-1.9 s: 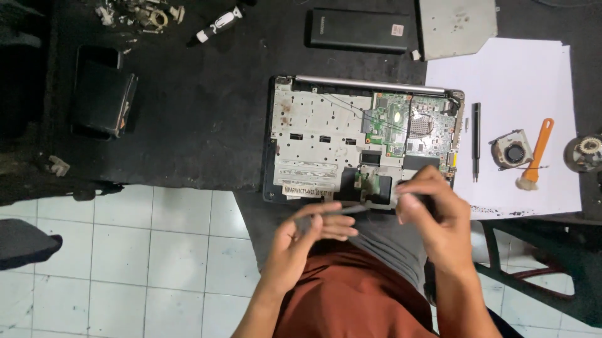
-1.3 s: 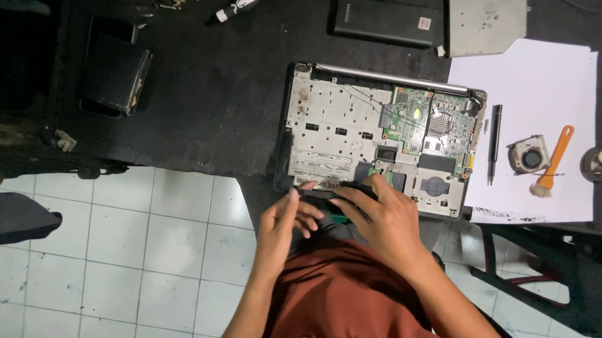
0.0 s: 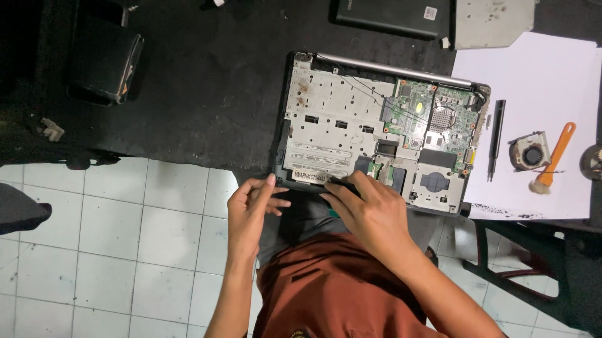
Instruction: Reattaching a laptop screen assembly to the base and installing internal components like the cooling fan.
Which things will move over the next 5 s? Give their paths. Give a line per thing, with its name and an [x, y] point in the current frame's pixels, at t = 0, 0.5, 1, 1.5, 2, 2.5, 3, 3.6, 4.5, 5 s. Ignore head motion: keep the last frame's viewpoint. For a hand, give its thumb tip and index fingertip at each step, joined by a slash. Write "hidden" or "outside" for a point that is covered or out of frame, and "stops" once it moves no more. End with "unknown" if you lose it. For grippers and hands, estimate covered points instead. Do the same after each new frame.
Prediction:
small black speaker module with wire: [342, 183] [349, 182] [464, 188] [484, 209] [493, 217] [494, 223] [470, 206] [451, 184] [446, 183] [444, 184]
left hand: [273, 179]/[276, 190] [264, 181]/[264, 198] [329, 181]/[334, 167] [476, 194]/[480, 187] [472, 198]/[465, 202] [478, 206]/[464, 214] [463, 211]/[461, 196] [444, 187]/[443, 180] stops
right hand: [328, 193]/[332, 191] [332, 195]/[336, 186] [453, 196]/[489, 180] [468, 213]/[494, 187] [485, 216]/[498, 200] [501, 224]/[506, 213] [478, 210]/[481, 203] [467, 190]/[462, 185] [459, 191]/[455, 178] [457, 190]/[454, 178]

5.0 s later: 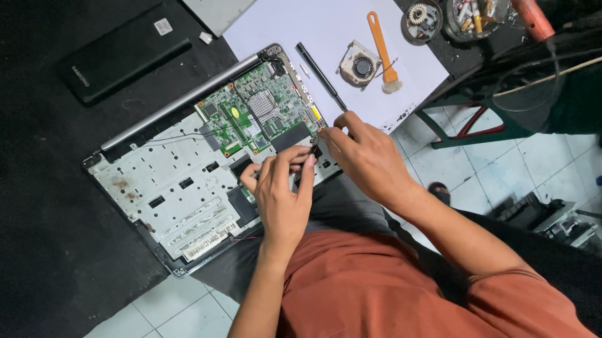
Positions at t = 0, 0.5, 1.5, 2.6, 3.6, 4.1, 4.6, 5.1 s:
small black speaker module with wire: [318, 149] [338, 138] [330, 149] [330, 144] [334, 148] stops
laptop cooling fan: [360, 66] [360, 66] [360, 66] [360, 66] [360, 66] [359, 67] [321, 104] [300, 158]
left hand: [313, 156]/[308, 151] [313, 155]/[309, 152] [313, 158]/[312, 149] [304, 156]/[302, 144] [235, 268]/[223, 264] [238, 262]/[215, 259] stops
right hand: [337, 140]/[325, 134] [333, 138]/[324, 119] [332, 139]/[337, 122] [327, 157]/[340, 138] [391, 109]/[401, 98] [351, 85]/[375, 49] [319, 136]/[323, 85] [312, 175]/[290, 140]

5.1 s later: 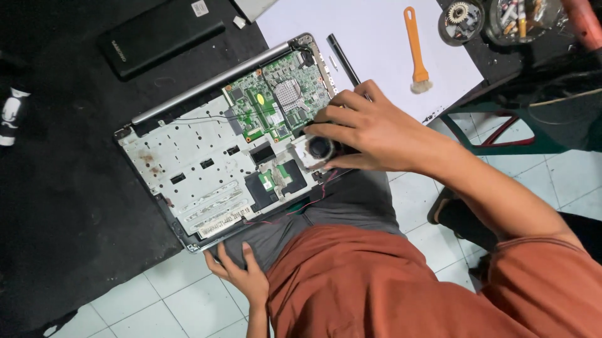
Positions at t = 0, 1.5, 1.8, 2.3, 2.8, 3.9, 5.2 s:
left hand: [244, 247]/[224, 243] [244, 247]/[225, 244] [226, 261]/[224, 262] [314, 140]/[317, 123] [328, 137]/[330, 118] [327, 141]/[328, 124] [326, 142]/[325, 128]
right hand: [326, 167]/[308, 130] [333, 156]/[321, 127] [367, 108]/[362, 99] [338, 118]/[340, 119] [334, 124]/[340, 129] [338, 120]/[337, 119] [342, 116]/[341, 115]

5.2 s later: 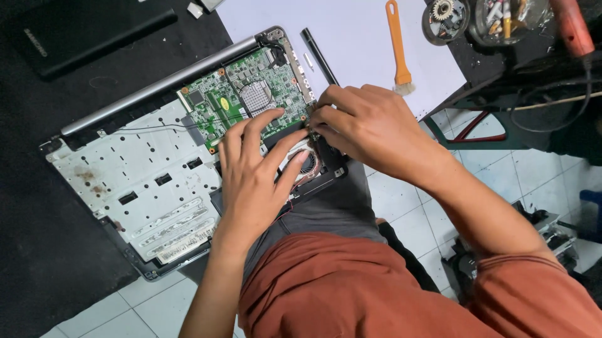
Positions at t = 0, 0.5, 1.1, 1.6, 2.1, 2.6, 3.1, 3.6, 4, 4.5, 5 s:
left hand: [306, 155]/[305, 138] [305, 153]/[303, 137] [306, 156]/[305, 134] [311, 164]/[309, 134] [313, 161]/[309, 131] [316, 164]/[313, 130] stops
right hand: [324, 124]/[323, 123] [320, 126]/[322, 123] [317, 125]/[320, 120] [331, 140]/[316, 126] [332, 142]/[319, 127] [332, 142]/[319, 129] [332, 141]/[321, 126] [337, 143]/[319, 127] [336, 144]/[318, 128] [334, 144]/[318, 127] [328, 154]/[316, 128]

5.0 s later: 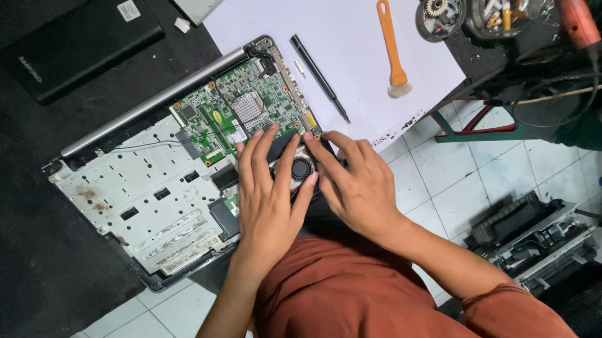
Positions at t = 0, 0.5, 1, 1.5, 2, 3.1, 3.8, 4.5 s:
left hand: [311, 173]/[299, 136] [310, 175]/[296, 137] [309, 173]/[295, 135] [312, 173]/[294, 135] [312, 173]/[305, 138] [255, 297]/[292, 320] [218, 89]/[222, 59] outside
right hand: [324, 161]/[309, 136] [319, 169]/[305, 133] [322, 164]/[307, 135] [321, 168]/[304, 131] [343, 158]/[340, 140] [339, 171]/[345, 173] [351, 182]/[352, 176] [333, 96]/[339, 66]

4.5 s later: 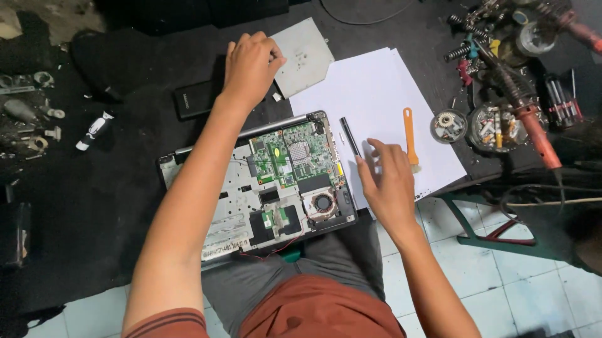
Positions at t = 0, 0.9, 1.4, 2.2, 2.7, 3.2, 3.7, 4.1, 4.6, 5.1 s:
black precision screwdriver: [354, 146] [385, 173] [369, 262] [355, 277] [348, 269] [366, 252] [376, 212] [362, 210] [355, 216] [344, 219]
tiny screw: hidden hidden hidden [293, 259] [294, 255] [314, 239] hidden hidden hidden hidden
left hand: [282, 61]/[277, 64] [296, 135]/[295, 142] [282, 251]/[291, 256] [288, 256]/[296, 260] [294, 249]/[301, 254] [310, 237]/[317, 239] [296, 218]/[301, 208] [310, 208]/[309, 188] stops
right hand: [359, 160]/[367, 143] [381, 178]/[411, 144] [360, 263]/[429, 259] [344, 278]/[346, 269] [333, 271]/[390, 287] [342, 254]/[414, 260] [363, 216]/[402, 207] [353, 214]/[380, 207] [350, 220]/[369, 218] [345, 223]/[354, 226]

